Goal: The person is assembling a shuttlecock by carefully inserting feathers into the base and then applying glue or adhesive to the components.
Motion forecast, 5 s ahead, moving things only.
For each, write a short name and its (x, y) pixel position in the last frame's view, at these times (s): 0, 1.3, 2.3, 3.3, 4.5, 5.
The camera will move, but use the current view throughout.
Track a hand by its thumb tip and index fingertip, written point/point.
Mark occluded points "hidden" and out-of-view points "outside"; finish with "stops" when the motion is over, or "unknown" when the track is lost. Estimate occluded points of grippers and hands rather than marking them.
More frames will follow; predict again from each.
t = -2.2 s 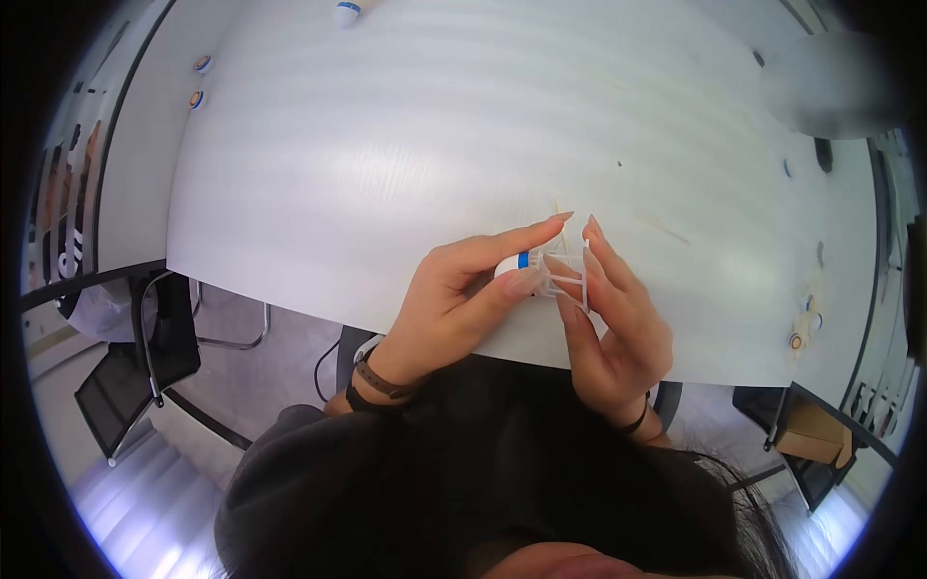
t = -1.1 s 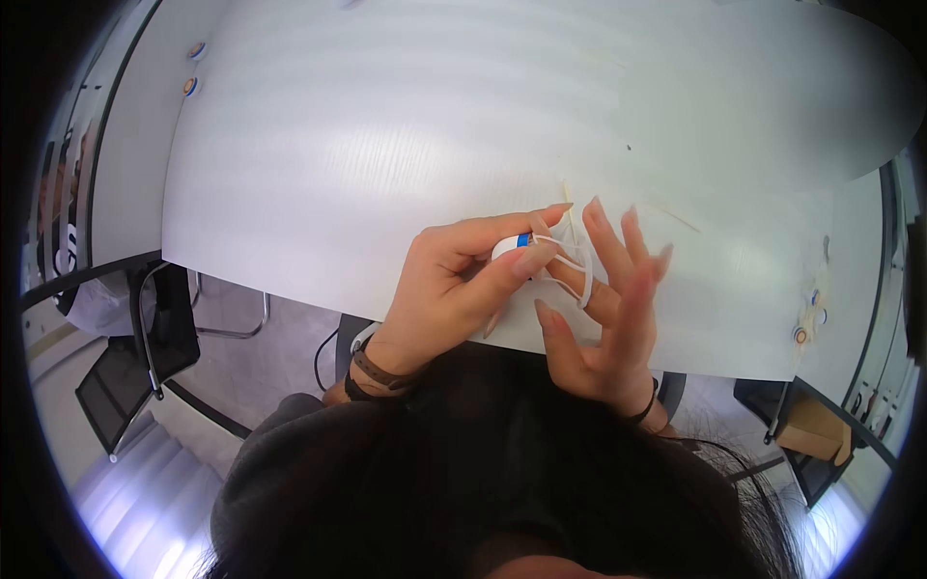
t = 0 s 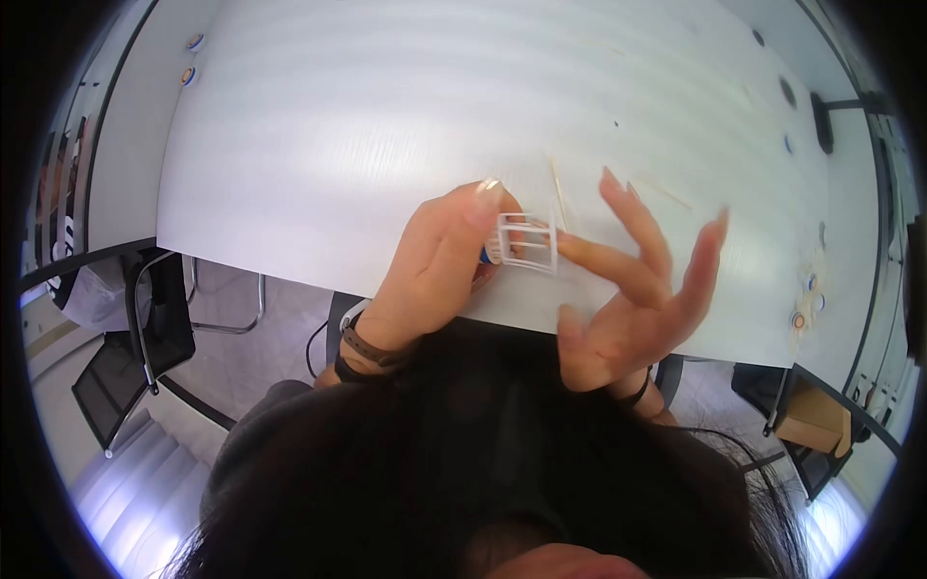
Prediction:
shuttlecock base with blue band and white plastic frame: (514, 242) (548, 241) (554, 253) (551, 246) (544, 246) (534, 233)
left hand: (482, 183)/(514, 241) (542, 249)/(530, 244) (541, 287)/(537, 257) (562, 288)/(535, 259) (551, 268)/(539, 271) (548, 256)/(548, 246)
right hand: (553, 303)/(712, 205) (524, 265)/(544, 239) (526, 272)/(542, 243) (534, 264)/(545, 236) (529, 274)/(540, 245) (537, 265)/(553, 246)

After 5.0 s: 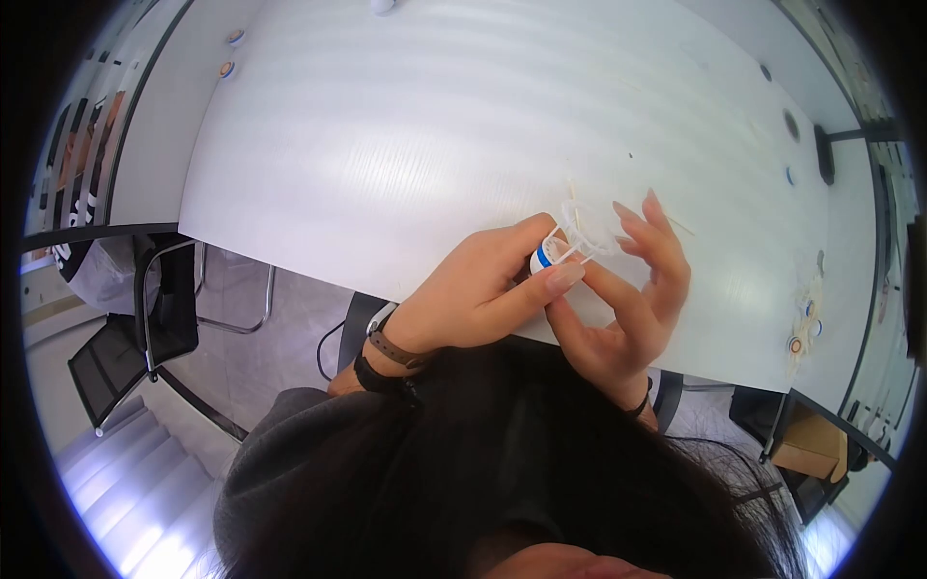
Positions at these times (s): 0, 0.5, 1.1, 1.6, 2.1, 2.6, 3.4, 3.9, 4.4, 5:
shuttlecock base with blue band and white plastic frame: (558, 249) (565, 251) (572, 259) (572, 252) (570, 271) (563, 257) (564, 260) (564, 258) (559, 253) (552, 249)
left hand: (571, 269)/(568, 262) (576, 283)/(569, 258) (572, 284)/(573, 274) (576, 275)/(575, 274) (574, 283)/(566, 288) (573, 265)/(570, 284) (580, 283)/(580, 286) (570, 263)/(569, 282) (551, 240)/(564, 269) (546, 243)/(566, 275)
right hand: (557, 279)/(575, 261) (553, 273)/(577, 254) (564, 282)/(584, 257) (573, 278)/(585, 247) (563, 287)/(581, 289) (557, 280)/(576, 280) (558, 282)/(583, 299) (551, 286)/(572, 269) (550, 290)/(586, 252) (627, 290)/(668, 270)

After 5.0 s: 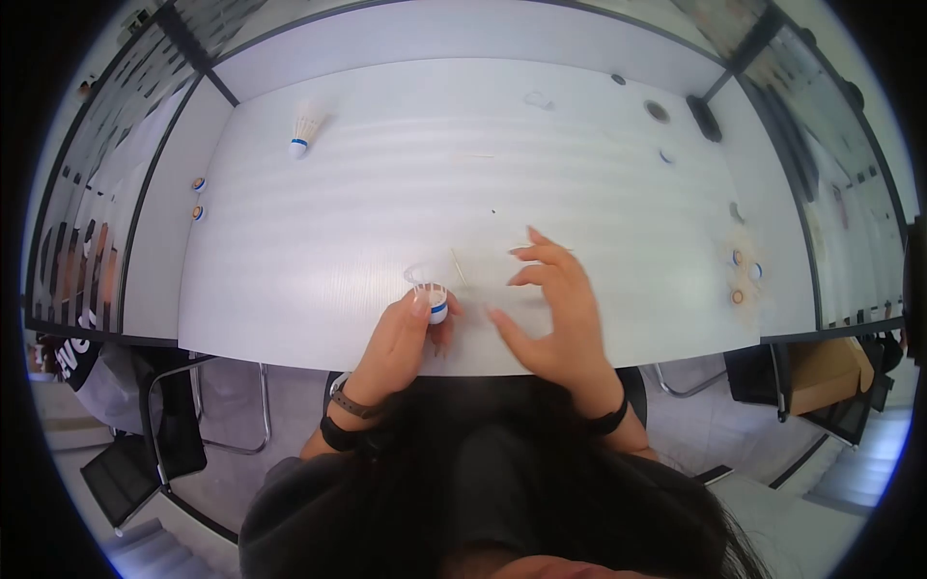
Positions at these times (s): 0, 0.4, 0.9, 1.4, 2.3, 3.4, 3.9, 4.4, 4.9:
shuttlecock base with blue band and white plastic frame: (432, 298) (433, 297) (432, 294) (434, 298) (437, 296) (411, 285) (411, 290) (411, 292) (365, 282)
white feather: (459, 266) (459, 266) (459, 266) (459, 266) (459, 266) hidden (468, 339) (469, 329) (465, 262)
left hand: (420, 294)/(455, 315) (420, 290)/(456, 314) (420, 290)/(455, 312) (421, 290)/(456, 316) (425, 295)/(456, 317) (388, 274)/(439, 300) (395, 280)/(438, 305) (389, 280)/(437, 305) (344, 279)/(398, 292)
right hand: (497, 308)/(518, 280) (533, 308)/(562, 242) (529, 292)/(528, 251) (528, 294)/(529, 247) (521, 298)/(531, 238) (469, 361)/(457, 298) (489, 379)/(474, 359) (495, 356)/(484, 351) (486, 254)/(489, 247)

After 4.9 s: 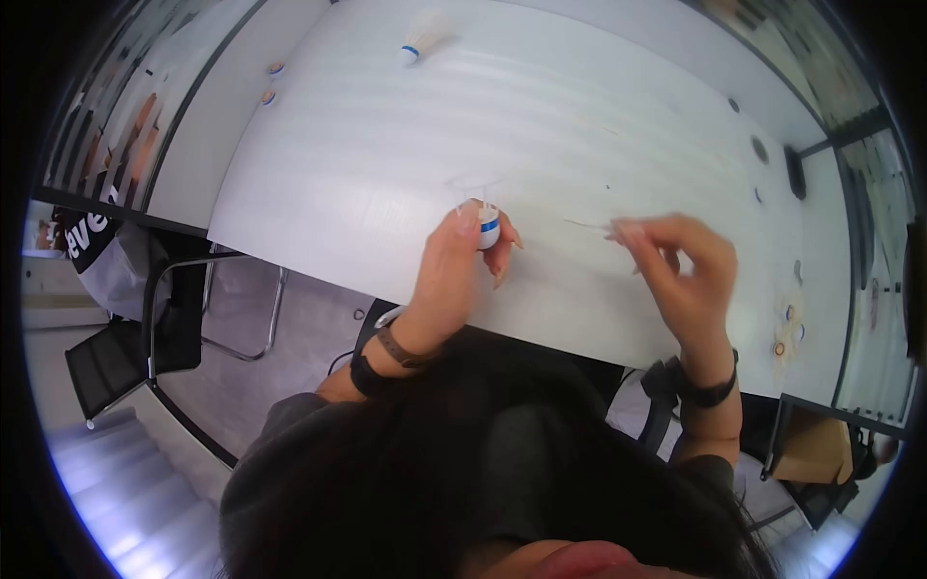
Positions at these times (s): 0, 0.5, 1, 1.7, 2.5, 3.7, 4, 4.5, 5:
shuttlecock base with blue band and white plastic frame: (482, 217) (551, 145) (555, 133) (573, 163) (559, 145) (574, 169) (576, 173) (570, 167) (566, 157)
white feather: (597, 232) (612, 182) (612, 189) (576, 212) hidden (586, 226) (583, 221) (593, 206) (596, 198)
left hand: (466, 207)/(511, 239) (558, 154)/(568, 173) (562, 140)/(571, 154) (587, 181)/(567, 173) (576, 161)/(559, 157) (586, 188)/(570, 165) (588, 193)/(573, 167) (586, 186)/(567, 172) (584, 173)/(566, 166)
right hand: (625, 233)/(628, 226) (645, 174)/(630, 187) (646, 179)/(635, 193) (591, 208)/(587, 209) (679, 167)/(676, 180) (588, 227)/(577, 227) (596, 224)/(584, 229) (617, 210)/(605, 212) (615, 206)/(603, 210)

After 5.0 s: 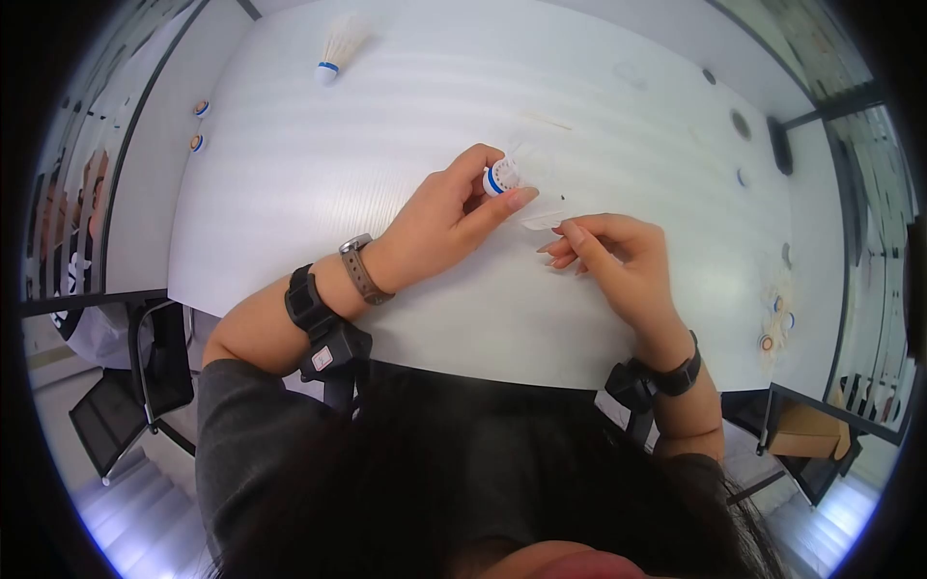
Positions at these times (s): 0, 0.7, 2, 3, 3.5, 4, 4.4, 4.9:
shuttlecock base with blue band and white plastic frame: (504, 175) (508, 187) (540, 227) (538, 240) stops
white feather: (545, 217) (552, 224) (570, 211) (578, 224) (583, 215) (577, 221) (578, 224) (577, 230)
left hand: (525, 195)/(506, 182) (531, 202)/(512, 204) (525, 252)/(530, 212) (524, 256)/(529, 221) (521, 248)/(525, 213) (520, 248)/(525, 213) (523, 259)/(524, 222) (521, 255)/(519, 219)
right hand: (565, 230)/(554, 231) (565, 225)/(556, 226) (586, 203)/(575, 213) (569, 219)/(546, 240) (576, 208)/(561, 228) (585, 203)/(577, 223) (590, 200)/(582, 221) (586, 204)/(573, 222)

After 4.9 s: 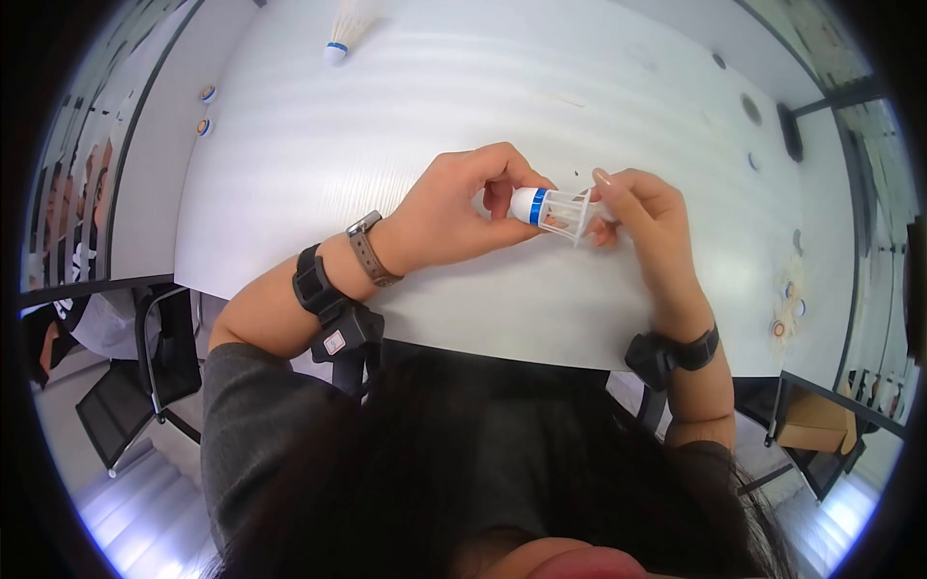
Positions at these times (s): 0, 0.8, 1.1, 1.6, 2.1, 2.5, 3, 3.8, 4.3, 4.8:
shuttlecock base with blue band and white plastic frame: (549, 208) (548, 207) (550, 210) (549, 211) (524, 156) (529, 144) (528, 146) (521, 150) (533, 170) (529, 168)
white feather: (592, 203) (598, 195) (593, 192) (592, 186) (580, 177) (558, 188) (563, 184) (561, 182) (567, 206) (572, 211)
left hand: (536, 228)/(534, 191) (538, 228)/(534, 190) (540, 231)/(537, 193) (538, 229)/(537, 194) (539, 187)/(521, 135) (533, 171)/(523, 140) (534, 174)/(518, 135) (527, 170)/(509, 129) (528, 196)/(516, 152) (545, 192)/(513, 152)
right hand: (601, 177)/(588, 196) (602, 188)/(580, 191) (599, 189)/(575, 186) (593, 185)/(584, 165) (612, 171)/(623, 128) (580, 186)/(582, 134) (596, 183)/(598, 134) (639, 175)/(600, 147) (537, 223)/(532, 222) (566, 210)/(551, 241)

